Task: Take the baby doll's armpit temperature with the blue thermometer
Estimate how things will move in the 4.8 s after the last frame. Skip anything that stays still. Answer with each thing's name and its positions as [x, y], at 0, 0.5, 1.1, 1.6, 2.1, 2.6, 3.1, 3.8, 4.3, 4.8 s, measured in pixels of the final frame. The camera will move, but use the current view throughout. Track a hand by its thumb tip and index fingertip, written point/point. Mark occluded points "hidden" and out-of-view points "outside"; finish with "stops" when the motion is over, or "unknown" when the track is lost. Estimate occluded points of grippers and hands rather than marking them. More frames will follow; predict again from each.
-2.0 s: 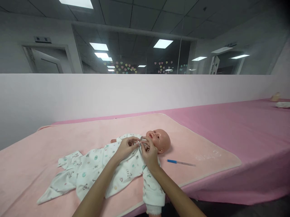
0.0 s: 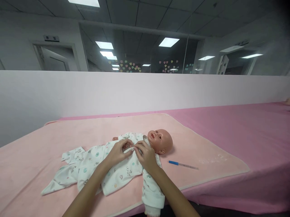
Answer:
left hand: [134, 150]/[133, 147] [132, 153]/[132, 145] [130, 152]/[133, 142] [130, 150]/[134, 144] [133, 153]/[134, 152] [133, 151]/[133, 152] [133, 154]/[134, 153] [119, 161]/[120, 158] [120, 164]/[120, 161] [120, 164]/[121, 159]
right hand: [136, 149]/[133, 147] [134, 149]/[133, 150] [135, 149]/[133, 150] [135, 148]/[134, 150] [136, 148]/[135, 150] [136, 148]/[136, 151] [135, 149]/[136, 152] [121, 157]/[120, 158] [125, 159]/[123, 159] [125, 158]/[123, 159]

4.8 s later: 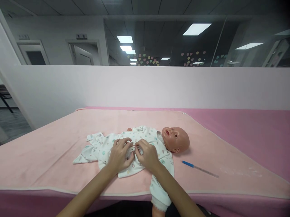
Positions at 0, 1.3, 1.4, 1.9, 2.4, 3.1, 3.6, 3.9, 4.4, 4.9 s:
left hand: [132, 152]/[134, 148] [131, 150]/[132, 149] [131, 150]/[132, 149] [131, 150]/[132, 149] [133, 150]/[133, 149] [131, 148]/[135, 150] [129, 148]/[131, 151] [130, 148]/[132, 148] [131, 148]/[134, 147] [124, 148]/[126, 150]

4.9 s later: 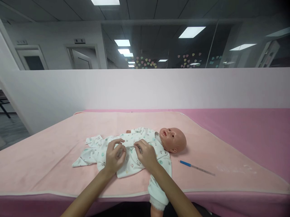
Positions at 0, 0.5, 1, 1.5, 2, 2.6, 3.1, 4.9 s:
left hand: [123, 150]/[125, 152] [122, 152]/[124, 156] [121, 152]/[121, 155] [122, 150]/[119, 154] [123, 155]/[122, 160] [123, 159]/[122, 163] [124, 158]/[122, 163] unknown

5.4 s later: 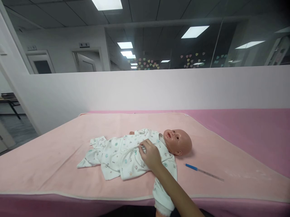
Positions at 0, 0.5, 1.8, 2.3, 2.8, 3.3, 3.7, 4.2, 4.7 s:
blue-capped thermometer: [203, 172] [203, 172] [203, 172] [203, 172] [196, 161] [195, 163] [195, 98] [192, 100] [208, 158]
right hand: [141, 147]/[139, 148] [141, 146]/[139, 148] [154, 150]/[150, 148] [215, 176]/[213, 173] [200, 152]/[200, 157] [194, 162]/[194, 167] [187, 98]/[175, 112] [167, 114]/[163, 125] [205, 153]/[199, 156]

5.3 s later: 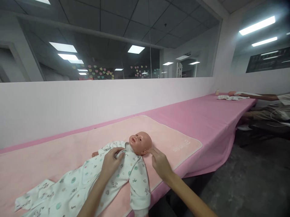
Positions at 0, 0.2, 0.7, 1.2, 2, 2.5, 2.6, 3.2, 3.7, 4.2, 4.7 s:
left hand: [124, 151]/[125, 150] [123, 151]/[125, 150] [122, 150]/[124, 148] [114, 146]/[117, 147] [116, 161]/[118, 162] [116, 159]/[120, 159] [116, 160]/[120, 158] [117, 159]/[120, 157] [117, 159]/[119, 159] [106, 176]/[108, 171] [107, 170]/[101, 176]
right hand: [154, 156]/[144, 152] [129, 156]/[120, 151] [126, 152]/[121, 146] [129, 150]/[124, 149] [127, 156]/[122, 152] [117, 162]/[117, 158] [117, 162]/[118, 159] [119, 159]/[119, 160] [121, 159]/[120, 162] [122, 156]/[122, 159] [122, 157]/[122, 160]

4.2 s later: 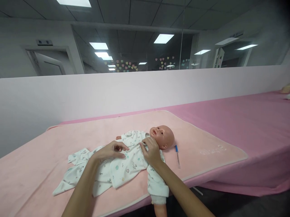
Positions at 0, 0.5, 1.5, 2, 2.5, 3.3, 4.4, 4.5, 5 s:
blue-capped thermometer: [178, 156] [178, 156] [178, 156] [178, 156] [178, 156] [178, 156] [134, 135] hidden hidden
left hand: [126, 156]/[128, 152] [128, 151]/[122, 155] [127, 153]/[125, 156] [127, 152]/[126, 156] [127, 154]/[127, 158] [136, 136]/[138, 136] [130, 128]/[133, 131] [130, 129]/[133, 131] [126, 137]/[128, 134]
right hand: [142, 143]/[142, 145] [142, 143]/[141, 146] [142, 143]/[141, 146] [142, 143]/[141, 146] [141, 144]/[141, 146] [175, 159]/[177, 157] [141, 134]/[137, 134] [138, 132]/[135, 131] [149, 141]/[144, 142]

